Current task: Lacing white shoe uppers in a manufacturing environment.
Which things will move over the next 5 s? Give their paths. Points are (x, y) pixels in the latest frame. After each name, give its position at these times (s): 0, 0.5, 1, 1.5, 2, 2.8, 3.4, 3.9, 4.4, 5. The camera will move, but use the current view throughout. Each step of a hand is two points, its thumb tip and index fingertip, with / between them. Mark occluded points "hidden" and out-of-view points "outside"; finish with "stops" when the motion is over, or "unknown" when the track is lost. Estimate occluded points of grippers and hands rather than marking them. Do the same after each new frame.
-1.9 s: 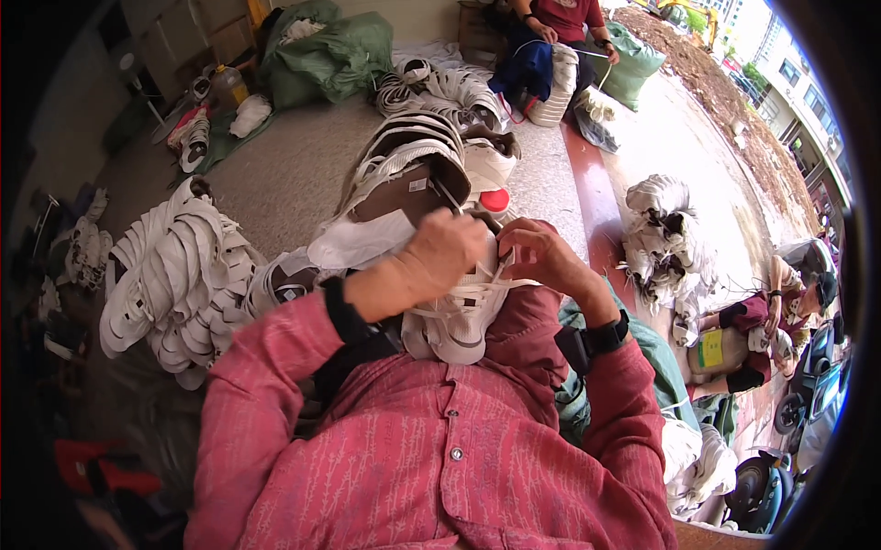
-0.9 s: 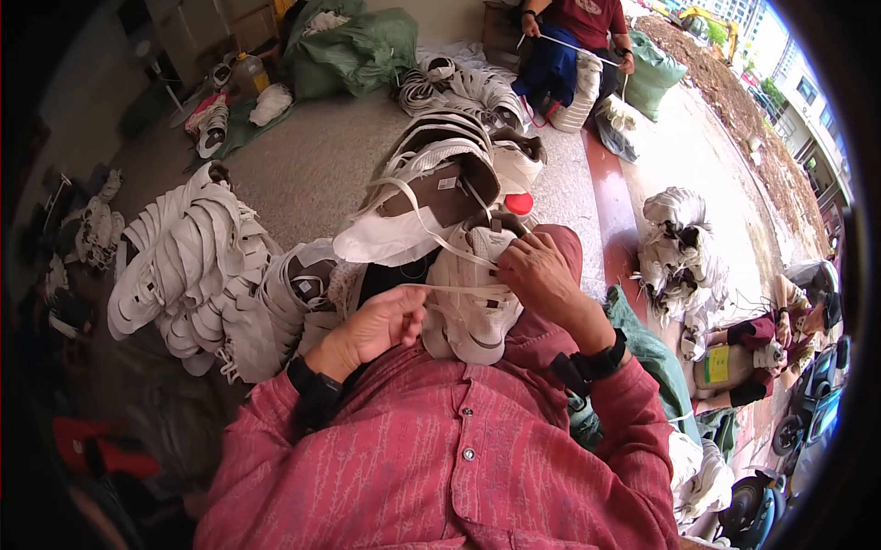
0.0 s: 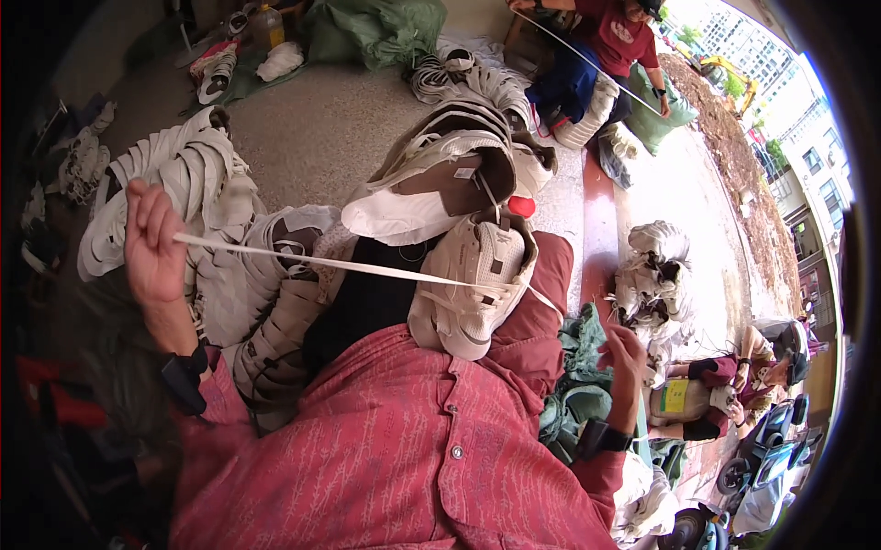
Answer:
white shoelace: (475, 286) (462, 290) (466, 293) (468, 293) (470, 295) (487, 290) (494, 283) (498, 273) (493, 283) (508, 280)
left hand: (130, 192)/(134, 186) (455, 270)/(453, 277) (468, 276)/(457, 282) (461, 281)/(470, 241) (463, 279)/(481, 249) (472, 293)/(473, 260) (480, 279)/(471, 274) (505, 269)/(504, 261) (529, 242)/(515, 271) (122, 193)/(120, 200)
right hand: (614, 333)/(608, 329) (485, 287)/(480, 283) (480, 289)/(480, 283) (508, 260)/(505, 253) (482, 280)/(480, 266) (532, 245)/(532, 236) (645, 213)/(641, 211) (725, 260)/(720, 254) (730, 252)/(725, 242) (583, 298)/(564, 302)

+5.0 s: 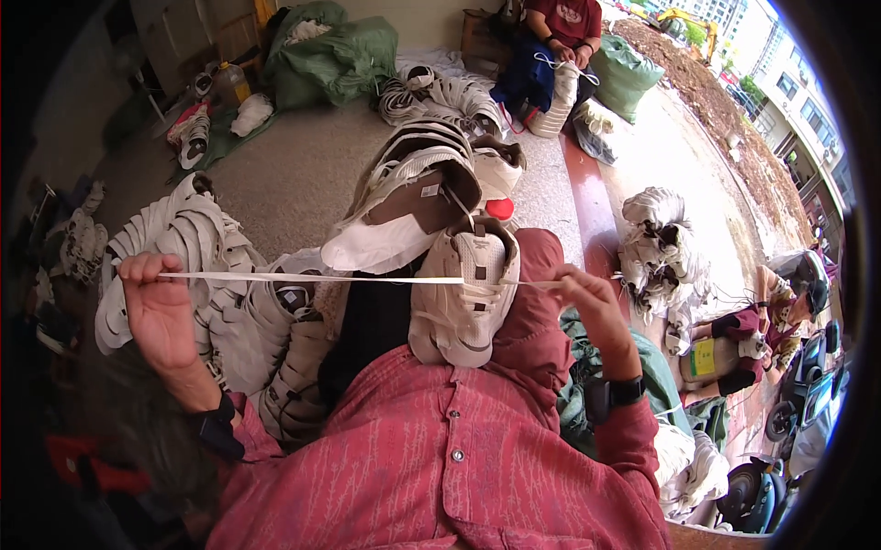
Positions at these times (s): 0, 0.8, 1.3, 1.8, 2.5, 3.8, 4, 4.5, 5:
white shoelace: (476, 283) (500, 286) (495, 284) (497, 286) (485, 297) (485, 299) (488, 290) (508, 282) (487, 292)
left hand: (129, 268)/(128, 274) (469, 269)/(473, 264) (463, 267)/(460, 266) (474, 273)/(481, 263) (477, 265)/(488, 252) (481, 264)/(476, 261) (482, 253)/(476, 251) (480, 250)/(478, 242) (476, 276)/(478, 268)
right hand: (569, 284)/(554, 292) (696, 323)/(694, 303) (630, 313)/(626, 308) (536, 295)/(530, 282) (508, 281)/(505, 281) (492, 281)/(497, 280) (543, 270)/(541, 266) (675, 313)/(675, 326) (516, 287)/(516, 282)

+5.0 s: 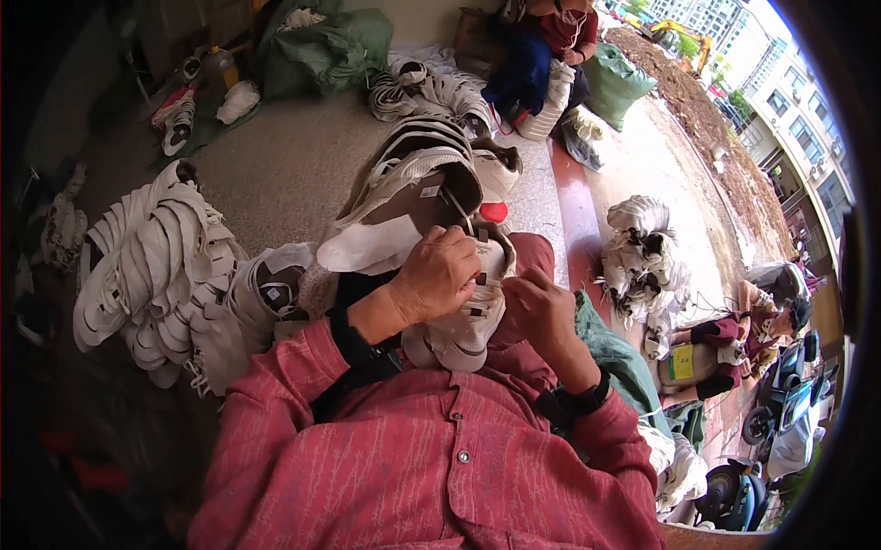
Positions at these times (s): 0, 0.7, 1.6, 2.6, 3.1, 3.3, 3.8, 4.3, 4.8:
left hand: (471, 280)/(474, 272) (468, 270)/(468, 256) (473, 289)/(480, 241) (466, 288)/(474, 250) stops
right hand: (511, 292)/(511, 287) (499, 286)/(502, 279) (515, 296)/(510, 283) (490, 294)/(490, 288) (487, 293)/(491, 286) (491, 290)/(495, 285) (489, 293)/(495, 289) (487, 287)/(493, 289) (493, 292)/(494, 287)

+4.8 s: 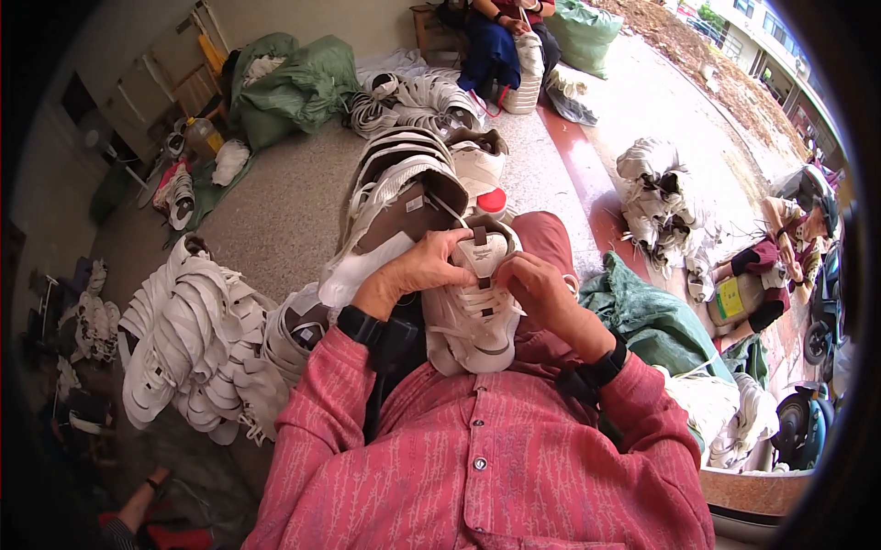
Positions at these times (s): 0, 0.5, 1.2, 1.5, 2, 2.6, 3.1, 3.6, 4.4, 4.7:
white shoelace: (485, 296) (485, 295) (485, 295) (486, 295) (483, 294) (483, 291) (481, 284) (461, 283) (488, 281) (488, 279)
left hand: (473, 282)/(480, 241) (474, 283)/(479, 238) (475, 280)/(479, 239) (475, 281)/(484, 242) (467, 284)/(468, 252) (468, 285)/(468, 278) (450, 282)/(446, 278) (182, 354)/(184, 344) (463, 307)/(449, 280) (465, 296)/(456, 276)
right hand: (507, 284)/(505, 279) (511, 287)/(509, 282) (506, 287)/(509, 285) (501, 276)/(506, 275) (501, 281)/(502, 277) (498, 286)/(497, 277) (505, 280)/(502, 269) (519, 251)/(520, 243) (552, 261)/(554, 277) (573, 240)/(570, 249)

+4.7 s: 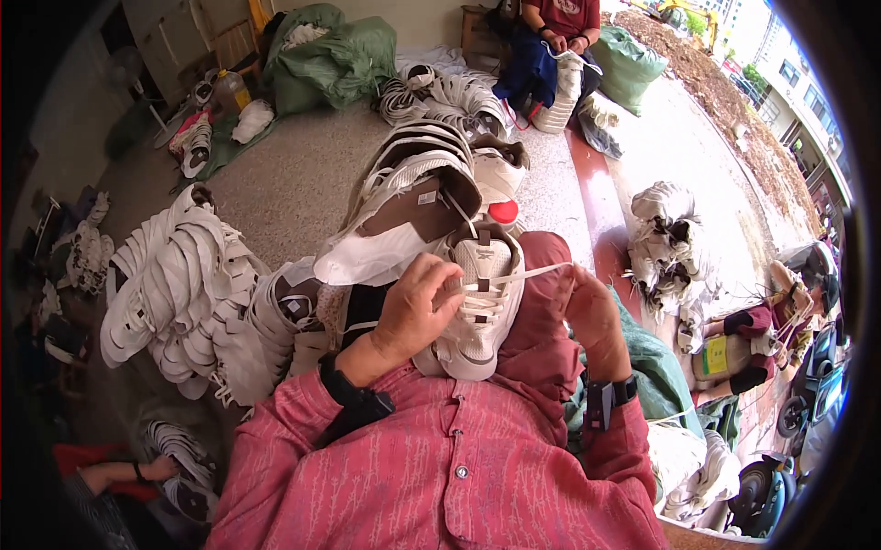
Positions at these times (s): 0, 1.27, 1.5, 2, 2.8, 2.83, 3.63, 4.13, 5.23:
left hand: (458, 301)/(454, 279) (475, 282)/(474, 292) (450, 291)/(451, 305) (416, 283)/(420, 298) (223, 284)/(234, 279) (219, 285)/(231, 278) (437, 280)/(439, 281) (454, 281)/(444, 287) (448, 293)/(455, 273)
right hand: (576, 268)/(571, 275) (491, 290)/(499, 287) (509, 270)/(523, 271) (548, 303)/(554, 304) (599, 275)/(591, 274) (614, 279)/(606, 277) (623, 306)/(617, 304) (528, 293)/(525, 294) (497, 277)/(497, 268)

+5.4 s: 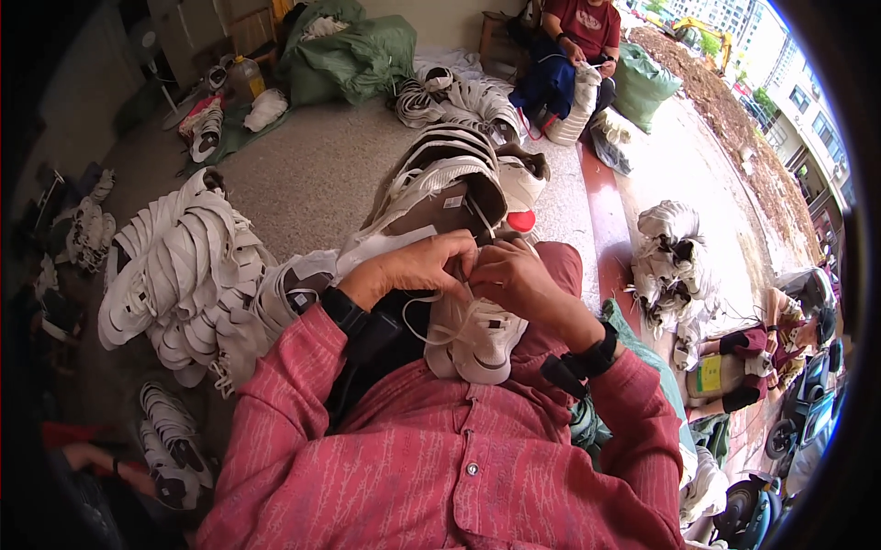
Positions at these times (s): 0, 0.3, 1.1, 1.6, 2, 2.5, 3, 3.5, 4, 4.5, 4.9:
white shoelace: (482, 311) (498, 300) (497, 295) (505, 299) (509, 303) (520, 283) (502, 293) stops
left hand: (465, 296)/(466, 275) (483, 302)/(471, 281) (480, 294)/(473, 286) (505, 282)/(498, 274) (518, 289)/(518, 283) (364, 82)/(360, 87) (491, 281)/(507, 263) (504, 268)/(496, 253) (490, 290)/(490, 265) (469, 316)/(456, 306) (479, 285)/(481, 264)
right hand: (479, 289)/(476, 284) (544, 240)/(540, 240) (605, 210)/(601, 211) (539, 285)/(534, 256) (526, 297)/(529, 272) (530, 263)/(526, 268) (541, 302)/(533, 290) (533, 296)/(528, 270) (541, 301)/(535, 278) (526, 309)/(541, 299) (547, 265)/(549, 281)

